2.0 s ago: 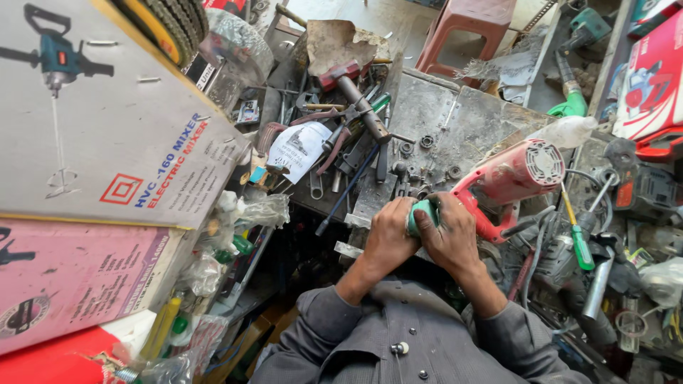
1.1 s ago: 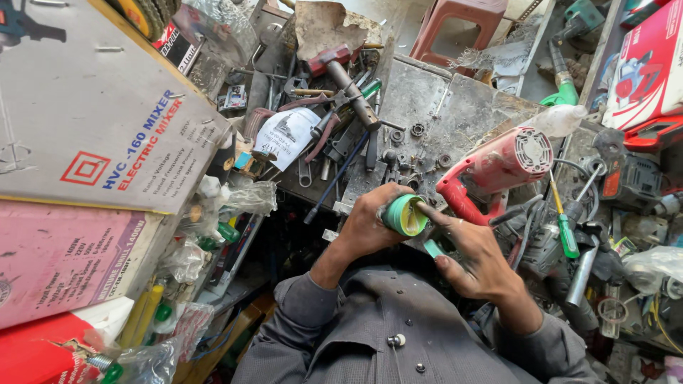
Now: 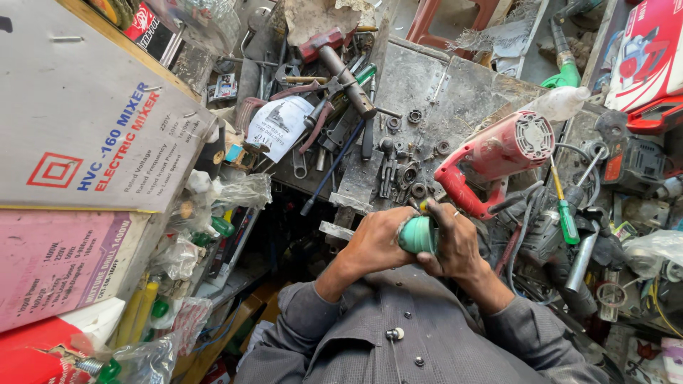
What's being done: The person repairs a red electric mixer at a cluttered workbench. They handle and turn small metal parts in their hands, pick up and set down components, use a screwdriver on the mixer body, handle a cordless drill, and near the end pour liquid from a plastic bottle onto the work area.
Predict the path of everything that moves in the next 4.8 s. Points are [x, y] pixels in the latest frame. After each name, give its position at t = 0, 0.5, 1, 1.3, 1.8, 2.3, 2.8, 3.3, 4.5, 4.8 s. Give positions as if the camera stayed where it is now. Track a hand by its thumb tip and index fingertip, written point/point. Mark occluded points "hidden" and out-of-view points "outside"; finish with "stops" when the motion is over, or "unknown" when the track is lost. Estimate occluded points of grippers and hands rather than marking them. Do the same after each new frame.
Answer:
small grease jar: [410, 235] [406, 212] [357, 168] stops
round teal jar lid: [424, 236] [417, 210] [359, 163] stops
flanged metal bearing housing: [418, 191] [418, 191] [418, 191] [418, 191] [418, 191] [400, 187] [417, 221] [453, 253] [447, 224] [445, 215]
left hand: [423, 254]/[420, 223] [417, 219]/[407, 190] [372, 177]/[349, 148] [375, 181]/[347, 143] [373, 186]/[345, 157] [382, 203]/[366, 182] [383, 205]/[396, 189] [382, 233]/[411, 209] [404, 225]/[399, 189] [392, 217]/[394, 184]
right hand: [415, 253]/[432, 200] [438, 209]/[449, 163] [405, 221]/[427, 188] [407, 215]/[429, 184] [394, 179]/[422, 155] [399, 190]/[424, 165] [421, 244]/[435, 205] [478, 313]/[479, 275] [451, 249]/[424, 215] [433, 251]/[420, 215]

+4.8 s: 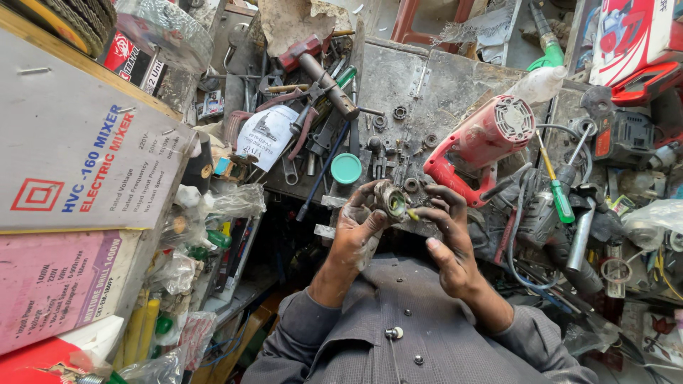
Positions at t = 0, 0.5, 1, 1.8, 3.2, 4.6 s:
flanged metal bearing housing: [393, 202] [396, 203] [392, 200] [405, 210] [413, 213] [408, 222]
left hand: [385, 216]/[385, 184] [382, 210]/[389, 186] [400, 216]/[378, 178] [406, 234]/[401, 189] [411, 238]/[394, 192] [424, 257]/[402, 196]
right hand: [428, 245]/[412, 212] [426, 250]/[410, 225] [442, 240]/[430, 210] [432, 234]/[422, 215] [428, 226]/[445, 196] [448, 236]/[464, 202]

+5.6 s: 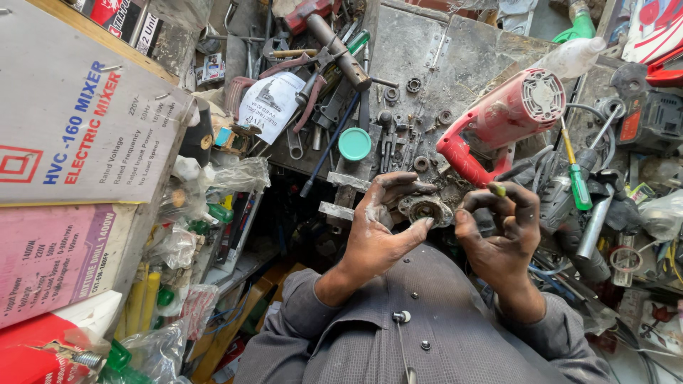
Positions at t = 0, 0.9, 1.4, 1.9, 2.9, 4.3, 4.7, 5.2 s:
flanged metal bearing housing: [425, 211] [383, 155] [400, 169] [427, 211] [425, 215] [387, 155] [390, 115] [376, 162]
left hand: [430, 224]/[416, 177] [389, 173]/[377, 139] [405, 186]/[394, 141] [421, 232]/[431, 169] [419, 237]/[431, 172] [390, 175]/[381, 132] [392, 130]/[387, 97] [365, 166]/[373, 147]
right hand: [461, 213]/[498, 184] [586, 215]/[631, 212] [513, 210]/[517, 193] [457, 215]/[442, 192] [462, 226]/[447, 211] [475, 215]/[484, 196] [488, 215]/[500, 199] [411, 195]/[425, 170]

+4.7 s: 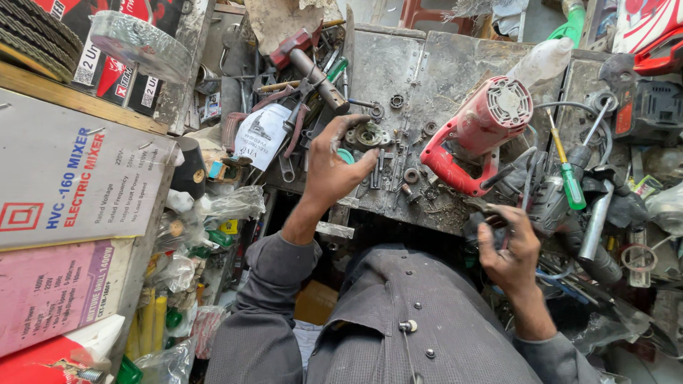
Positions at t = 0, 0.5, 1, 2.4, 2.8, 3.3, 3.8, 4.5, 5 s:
flanged metal bearing housing: [368, 135] [364, 180] [372, 205] [365, 213] [349, 218] [349, 222] [344, 221] [334, 214] [335, 215]
short shaft with gear: [410, 193] [410, 193] [384, 212] [350, 215] [324, 220] [328, 218] stops
left hand: [372, 149]/[364, 119] [353, 184]/[361, 166] [378, 223]/[370, 192] [330, 205]/[326, 190] [360, 233]/[338, 205] [366, 228]/[342, 205] [358, 222]/[339, 206] [354, 215]/[325, 198] [353, 214]/[328, 198]
right hand: [482, 223]/[491, 206] [411, 208]/[422, 182] [410, 228]/[428, 191] [376, 222]/[396, 182] [359, 225]/[369, 190] [366, 230]/[378, 186] [421, 221]/[441, 196] [446, 231]/[458, 207] [431, 210]/[440, 189]

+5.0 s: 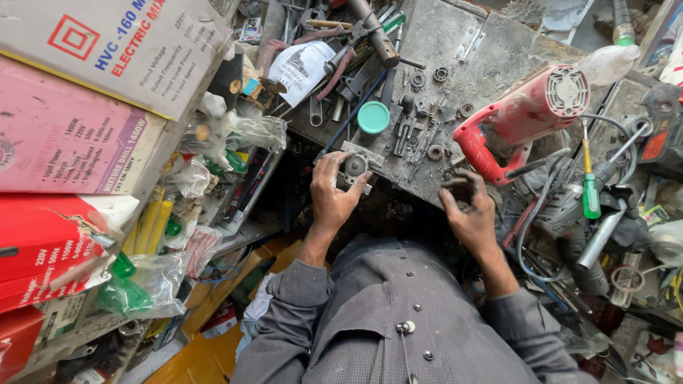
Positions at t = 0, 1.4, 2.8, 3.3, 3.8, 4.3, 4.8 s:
short shaft with gear: [355, 165] [366, 165] [366, 163] [368, 163] stops
steel claw hammer: hidden hidden hidden [406, 172] [411, 158] [401, 153] [414, 152]
left hand: [369, 175]/[349, 153] [373, 177]/[365, 150] stops
right hand: [443, 192]/[458, 173] [375, 176]/[374, 141] unknown

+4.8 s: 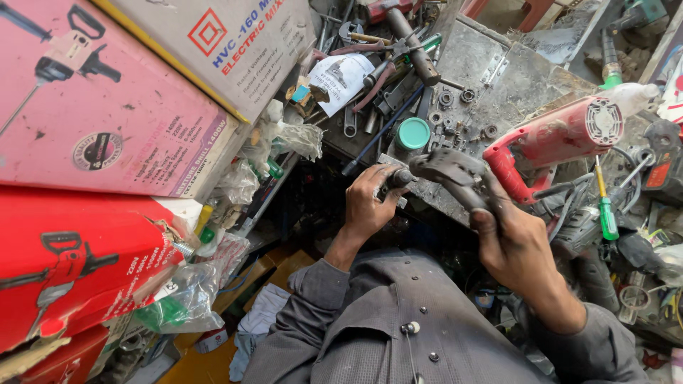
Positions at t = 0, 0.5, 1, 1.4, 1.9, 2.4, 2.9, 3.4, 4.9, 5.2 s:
steel claw hammer: [450, 171] [493, 187] [463, 181] [458, 178] [425, 176] [428, 175] [441, 181] [486, 187] [436, 185] [452, 196]
right hand: [482, 214]/[489, 179] [497, 219]/[495, 197] [478, 215]/[474, 191] [475, 212]/[473, 187] [450, 214]/[452, 186] [462, 218]/[464, 189] [473, 219]/[475, 192] [489, 220]/[487, 201] [460, 218]/[462, 194] [462, 226]/[468, 196]

